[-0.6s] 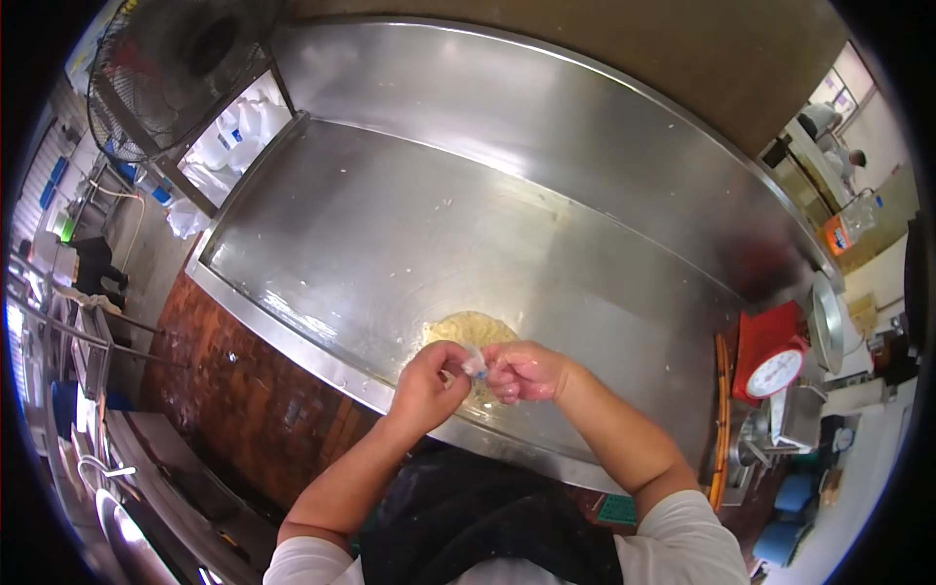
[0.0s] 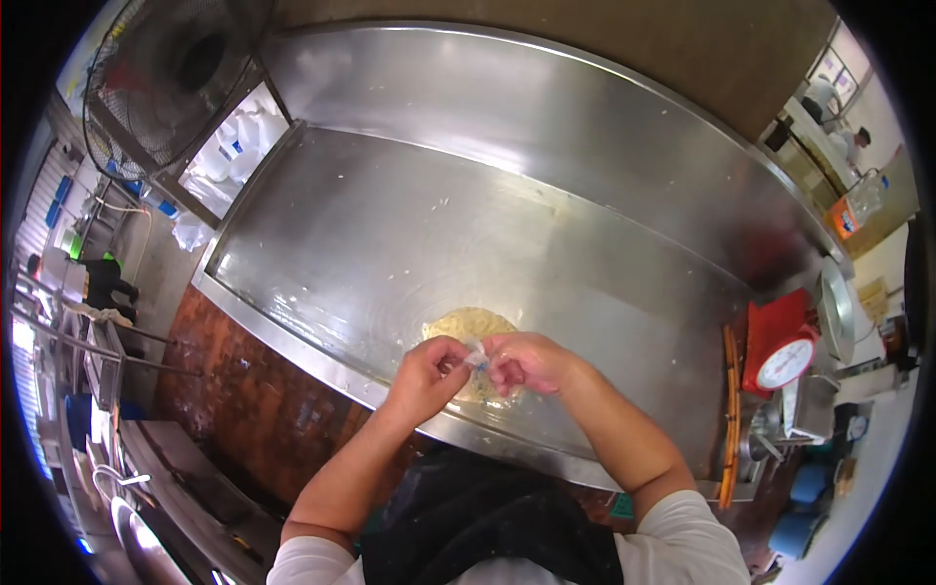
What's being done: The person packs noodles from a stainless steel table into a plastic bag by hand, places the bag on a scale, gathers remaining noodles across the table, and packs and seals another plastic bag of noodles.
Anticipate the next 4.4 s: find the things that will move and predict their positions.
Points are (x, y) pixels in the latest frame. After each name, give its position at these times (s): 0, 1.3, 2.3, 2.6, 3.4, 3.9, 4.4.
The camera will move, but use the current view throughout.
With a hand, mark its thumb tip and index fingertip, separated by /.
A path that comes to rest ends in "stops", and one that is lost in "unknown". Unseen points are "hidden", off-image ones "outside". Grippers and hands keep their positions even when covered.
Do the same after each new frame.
left hand: (471, 366)/(465, 360) (449, 357)/(442, 369) (458, 333)/(461, 355) (476, 338)/(477, 321) (485, 353)/(489, 319) (474, 360)/(458, 362) (472, 366)/(465, 371)
right hand: (494, 362)/(486, 363) (503, 330)/(502, 331) (477, 335)/(488, 347) (492, 348)/(492, 342) (495, 338)/(497, 346) (483, 368)/(479, 365) (489, 365)/(485, 361)

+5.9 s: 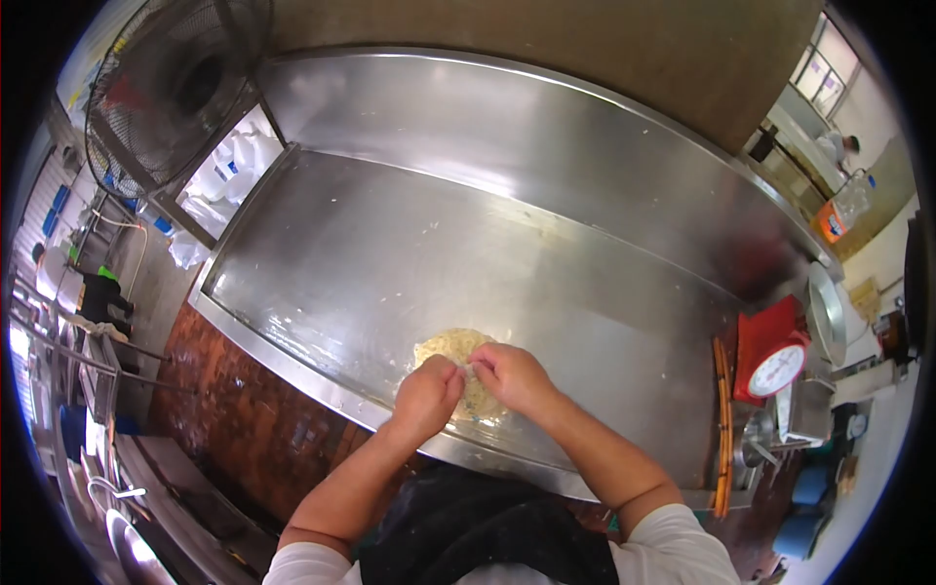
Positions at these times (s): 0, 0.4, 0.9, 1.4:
clear plastic bag of yellow noodles: (462, 374) (461, 371) (452, 374) (486, 413)
left hand: (460, 373)/(453, 381) (472, 368)/(475, 373) (398, 375)/(413, 381) (427, 393)/(439, 399)
right hand: (477, 367)/(476, 364) (478, 364)/(477, 362) (469, 370)/(477, 355) (528, 378)/(516, 400)

